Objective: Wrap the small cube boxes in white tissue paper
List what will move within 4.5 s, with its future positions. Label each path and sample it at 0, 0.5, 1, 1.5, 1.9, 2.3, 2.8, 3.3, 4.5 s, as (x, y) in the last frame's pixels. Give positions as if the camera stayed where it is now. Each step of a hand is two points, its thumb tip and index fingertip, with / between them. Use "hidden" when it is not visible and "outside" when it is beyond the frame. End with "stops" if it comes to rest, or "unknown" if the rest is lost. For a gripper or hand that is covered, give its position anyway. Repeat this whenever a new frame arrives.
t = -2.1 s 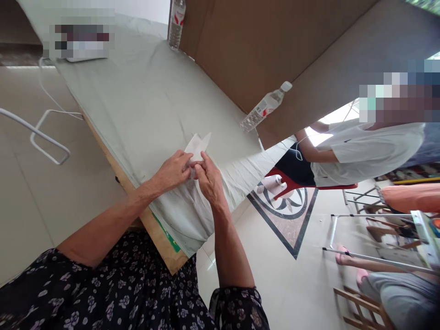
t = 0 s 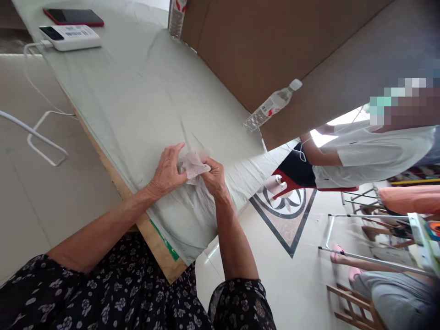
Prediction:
white tissue paper: (195, 166) (191, 174) (191, 168) (193, 169) (189, 171) (190, 167) (188, 168) (186, 172) (185, 169)
left hand: (189, 171)/(187, 149) (185, 172)/(188, 165) (192, 177)/(197, 163) (195, 180)/(199, 157) (194, 172)/(196, 161) (192, 172)/(191, 152) (189, 170)/(188, 152) (185, 161)/(186, 149) (178, 154)/(179, 146)
right hand: (192, 162)/(190, 165) (189, 176)/(189, 165) (205, 164)/(203, 162) (184, 180)/(191, 166) (187, 179)/(192, 166) (190, 170)/(203, 150) (195, 160)/(195, 151) (189, 168)/(184, 166) (185, 177)/(199, 156)

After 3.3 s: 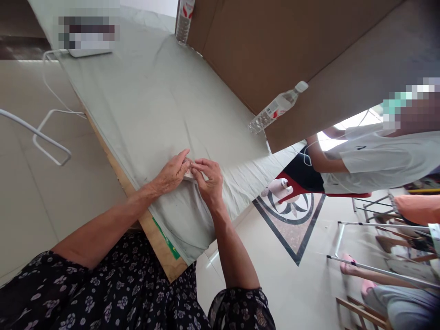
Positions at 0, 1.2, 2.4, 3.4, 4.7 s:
white tissue paper: (189, 172) (188, 169) (189, 167) (191, 166) (193, 158)
left hand: (189, 161)/(190, 149) (182, 154)/(183, 147) (183, 165)/(183, 147) (192, 171)/(190, 148) (190, 160)/(191, 152)
right hand: (192, 168)/(188, 167) (188, 177)/(203, 156) (194, 172)/(197, 160) (202, 151)/(197, 154) (190, 162)/(198, 163)

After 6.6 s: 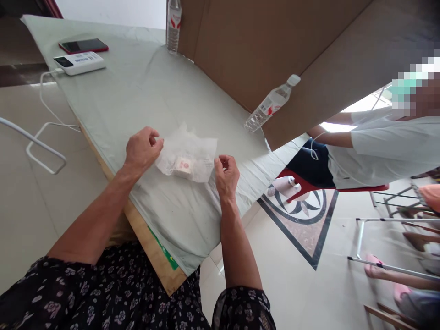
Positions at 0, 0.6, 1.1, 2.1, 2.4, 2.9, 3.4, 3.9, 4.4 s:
white tissue paper: (188, 156) (189, 162) (190, 166) (186, 163) stops
small cube box with red logo: (183, 166) (183, 166) (183, 166) (183, 166) (183, 166) (204, 168) (228, 170) (174, 165) (177, 166)
left hand: (162, 142)/(160, 140) (177, 156)/(180, 151) (172, 173)/(176, 163) (178, 179)/(180, 160) (178, 182)/(178, 156) (173, 184)/(172, 155) (172, 186)/(171, 155) (173, 187)/(172, 155) (170, 194)/(171, 162)
right hand: (215, 159)/(216, 158) (190, 184)/(181, 182) (193, 183)/(188, 182) (212, 171)/(217, 156) (185, 173)/(190, 158) (217, 172)/(223, 160) (229, 173)/(237, 161) (184, 174)/(184, 157) (184, 173)/(185, 155)

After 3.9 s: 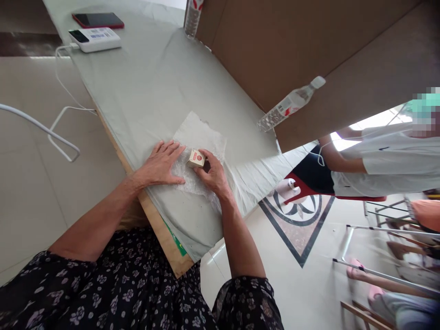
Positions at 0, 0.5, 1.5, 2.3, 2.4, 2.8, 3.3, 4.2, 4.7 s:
white tissue paper: (197, 151) (197, 151) (204, 143) (203, 145) (206, 148) (206, 150) (200, 147) (208, 147) (211, 148)
left hand: (183, 180)/(184, 147) (180, 186)/(183, 155) (197, 156)/(191, 156) (197, 158)/(190, 156) (196, 157)/(190, 157) (196, 157)/(190, 158) (179, 155)/(178, 147) (183, 155)/(180, 156) (188, 166)/(196, 157)
right hand: (195, 168)/(196, 151) (195, 167)/(198, 149) (203, 157)/(206, 161) (202, 159)/(205, 163) (202, 159)/(205, 163) (212, 160)/(211, 159) (193, 166)/(188, 160) (190, 163)/(188, 159) (194, 166)/(193, 148)

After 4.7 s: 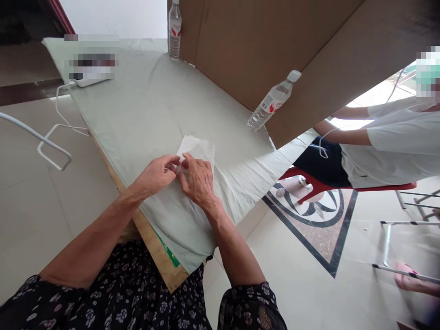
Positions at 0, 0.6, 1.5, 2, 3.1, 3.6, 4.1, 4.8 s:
left hand: (174, 172)/(183, 163) (180, 169)/(187, 168) (183, 173)/(190, 171) (183, 173)/(189, 171) (184, 173)/(188, 161) (179, 173)/(189, 169) (184, 169)/(189, 172) (185, 170)/(186, 162)
right hand: (182, 172)/(180, 155) (209, 174)/(220, 167) (197, 167)/(207, 153) (196, 167)/(203, 157) (191, 167)/(194, 154) (188, 179)/(194, 158) (196, 171)/(194, 161) (191, 175)/(187, 154)

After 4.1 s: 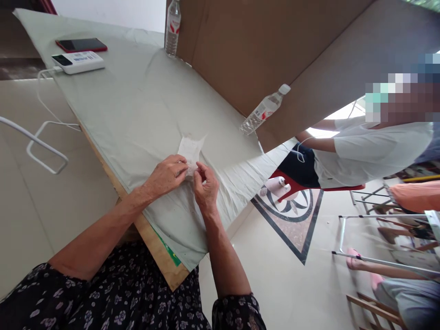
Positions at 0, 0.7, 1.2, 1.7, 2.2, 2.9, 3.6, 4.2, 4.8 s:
white tissue paper: (190, 153) (191, 152) (192, 155) (193, 154) (194, 155) (191, 163) (187, 168) stops
left hand: (184, 169)/(188, 172) (185, 170)/(186, 163) (187, 170)/(188, 165) (188, 172)/(193, 166) (188, 172)/(193, 165) (188, 169)/(185, 151) (187, 175)/(190, 162) (188, 172)/(187, 151) (186, 168)/(185, 148)
right hand: (196, 172)/(193, 162) (191, 175)/(188, 155) (205, 164)/(204, 151) (199, 159)/(198, 150) (193, 148)/(196, 149) (192, 163)/(191, 165) (191, 167)/(190, 167) (192, 168)/(190, 164) (190, 154)/(189, 160)

